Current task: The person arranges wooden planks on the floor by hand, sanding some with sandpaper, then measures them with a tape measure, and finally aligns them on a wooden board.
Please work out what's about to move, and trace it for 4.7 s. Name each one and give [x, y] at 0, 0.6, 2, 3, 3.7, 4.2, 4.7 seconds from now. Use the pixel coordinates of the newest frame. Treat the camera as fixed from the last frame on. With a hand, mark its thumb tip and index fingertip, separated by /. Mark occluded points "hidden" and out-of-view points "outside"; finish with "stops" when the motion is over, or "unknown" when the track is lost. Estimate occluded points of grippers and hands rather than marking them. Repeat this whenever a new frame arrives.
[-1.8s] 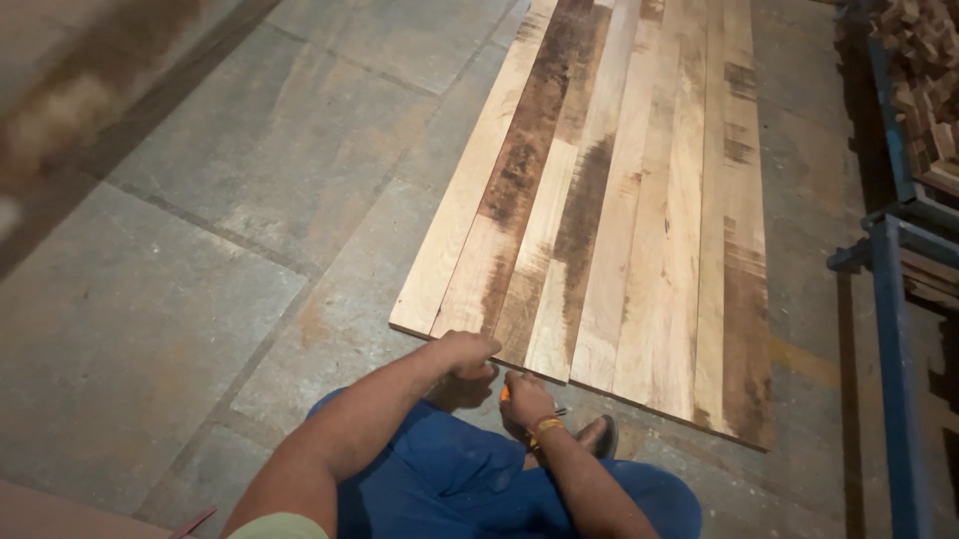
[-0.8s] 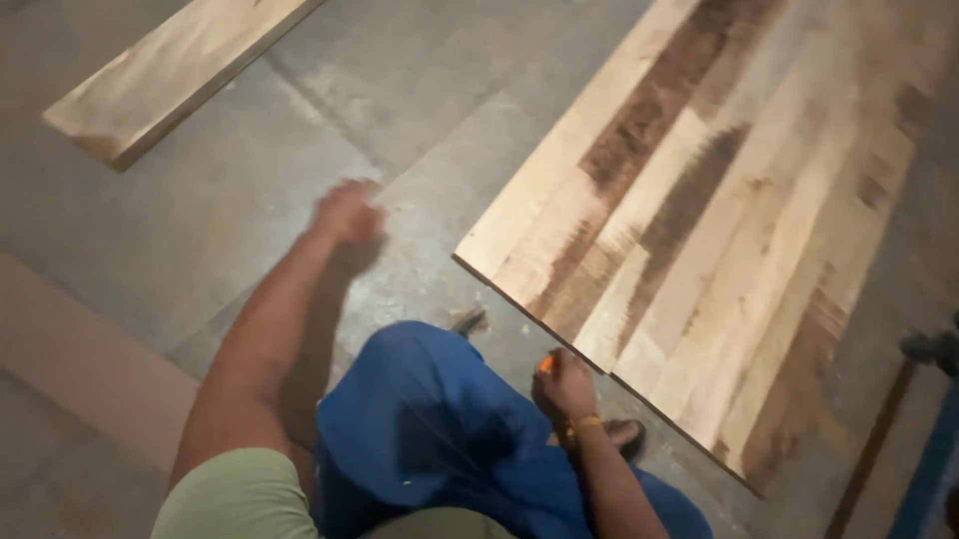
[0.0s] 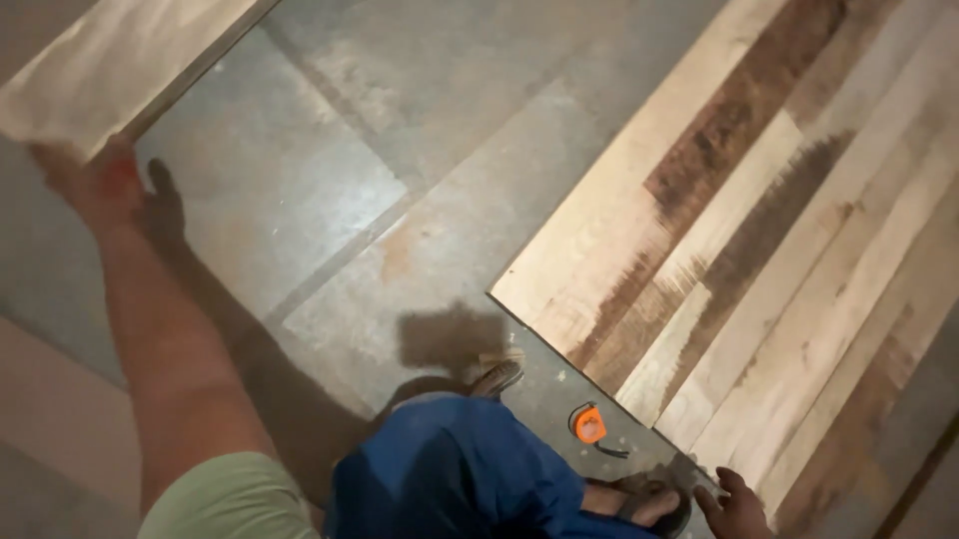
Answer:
long wide wooden plank with one dark-stained face: [135, 52] [494, 90] [631, 189] [678, 370] [680, 374] [730, 392] [860, 388]
left hand: [42, 144]/[45, 127] [366, 281]/[357, 279] [375, 333]/[399, 322] [439, 430]/[547, 398] [458, 431]/[551, 402] [482, 438]/[558, 410] [448, 439]/[555, 420]
right hand: [694, 486]/[719, 464] [687, 465]/[698, 440] [663, 476]/[673, 450] [675, 476]/[682, 450] [675, 479]/[682, 455] [677, 480]/[683, 456] [664, 475]/[666, 455]

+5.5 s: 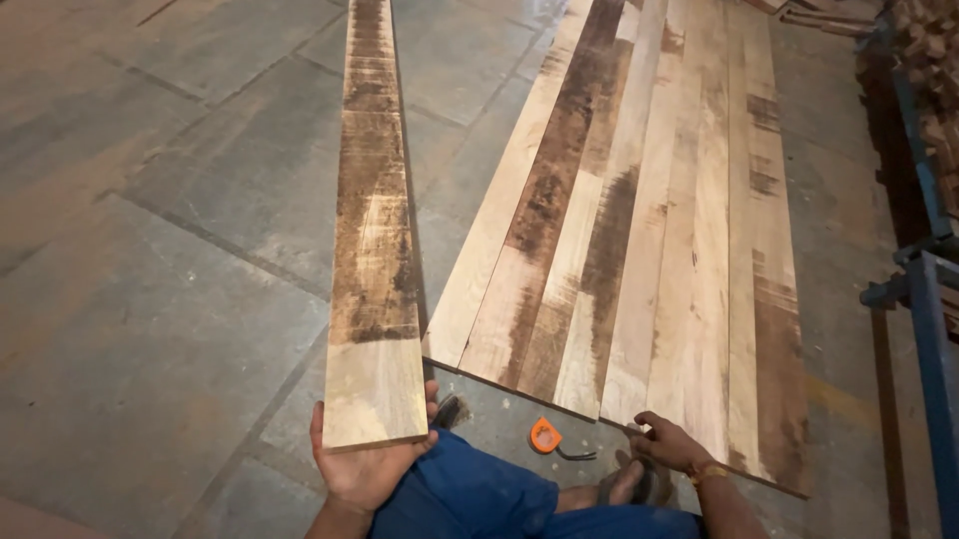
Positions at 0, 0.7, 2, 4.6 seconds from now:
long wide wooden plank with one dark-stained face: [373, 202] [400, 212] [458, 225] [302, 328]
left hand: [314, 405]/[401, 369] [372, 390]/[434, 371] [482, 415]/[481, 402] [259, 358]/[283, 323]
right hand: [635, 440]/[635, 422] [552, 436]/[563, 389] [520, 411]/[505, 395] unknown

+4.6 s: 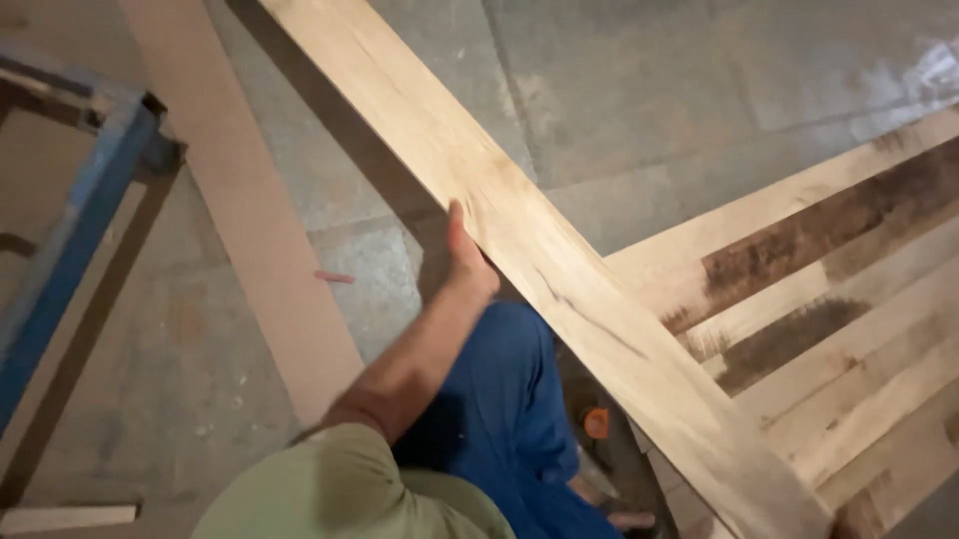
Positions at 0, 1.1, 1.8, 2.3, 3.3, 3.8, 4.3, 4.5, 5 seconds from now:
long wide wooden plank with one dark-stained face: [502, 217] [187, 56] [187, 56] [187, 56] hidden hidden hidden hidden hidden
orange tape measure: [596, 424] [596, 424] [596, 424] [596, 424] [596, 424] [596, 424] [578, 410] [576, 411] [642, 413]
left hand: [449, 204]/[482, 191] [478, 252]/[475, 254] [582, 314]/[588, 290] [553, 314]/[552, 295] [547, 316]/[553, 294] [576, 342]/[589, 325] [556, 308]/[566, 255] [547, 313]/[564, 258] [576, 332]/[575, 311]

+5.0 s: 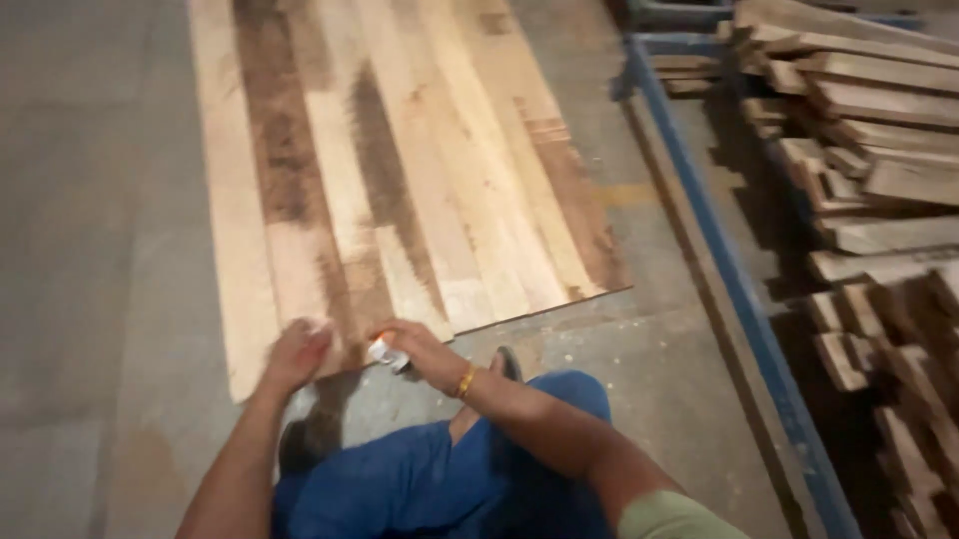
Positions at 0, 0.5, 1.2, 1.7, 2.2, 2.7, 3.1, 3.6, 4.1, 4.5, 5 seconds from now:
orange tape measure: [388, 349] [328, 311] [527, 212] [493, 235] [458, 260] [423, 284] [386, 341] hidden hidden hidden hidden
left hand: [329, 340]/[307, 331] [259, 329]/[256, 334] [163, 374]/[146, 363] [140, 367]/[128, 378] [142, 351]/[133, 364] [184, 343]/[170, 349] [294, 355]/[296, 346] [323, 366]/[315, 362] [273, 355]/[248, 338] [263, 329]/[223, 337] [281, 352]/[260, 325]
right hand: [387, 355]/[368, 347] [332, 327]/[312, 311] [517, 213]/[525, 213] unknown

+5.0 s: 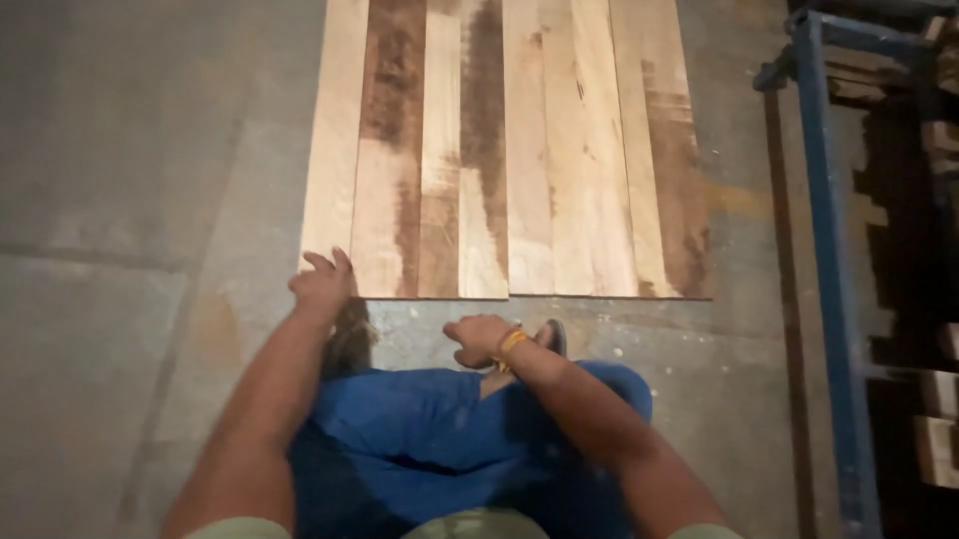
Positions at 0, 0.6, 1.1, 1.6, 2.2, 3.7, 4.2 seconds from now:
left hand: [348, 278]/[335, 248] [354, 307]/[337, 239] [351, 304]/[343, 241] [350, 304]/[343, 239] [349, 297]/[342, 238] [430, 304]/[426, 279] [387, 299]/[385, 270]

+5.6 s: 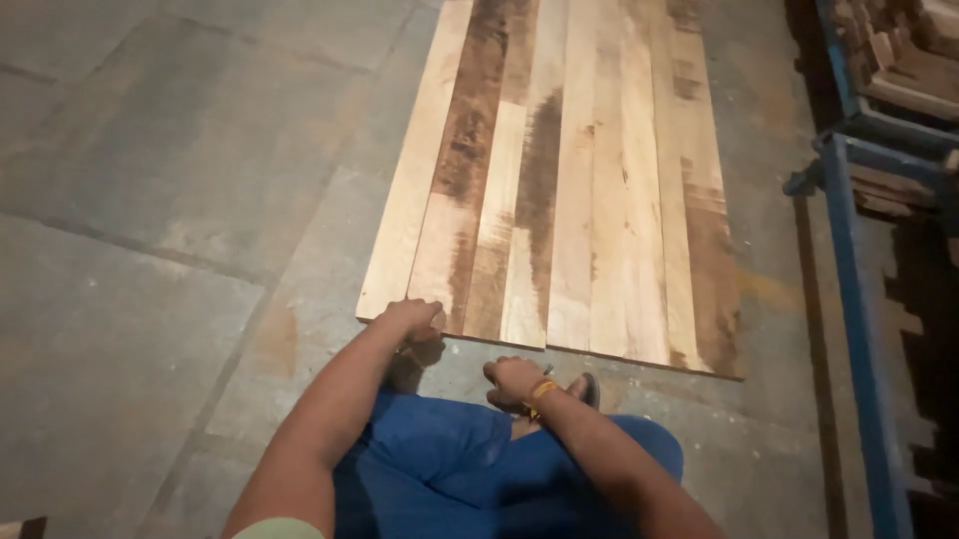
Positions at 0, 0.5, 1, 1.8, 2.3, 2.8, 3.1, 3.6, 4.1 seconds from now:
right hand: [493, 395]/[494, 380] [503, 391]/[502, 371] [503, 388]/[502, 364] [512, 382]/[506, 367] [506, 376]/[500, 363] [494, 374]/[497, 360] stops

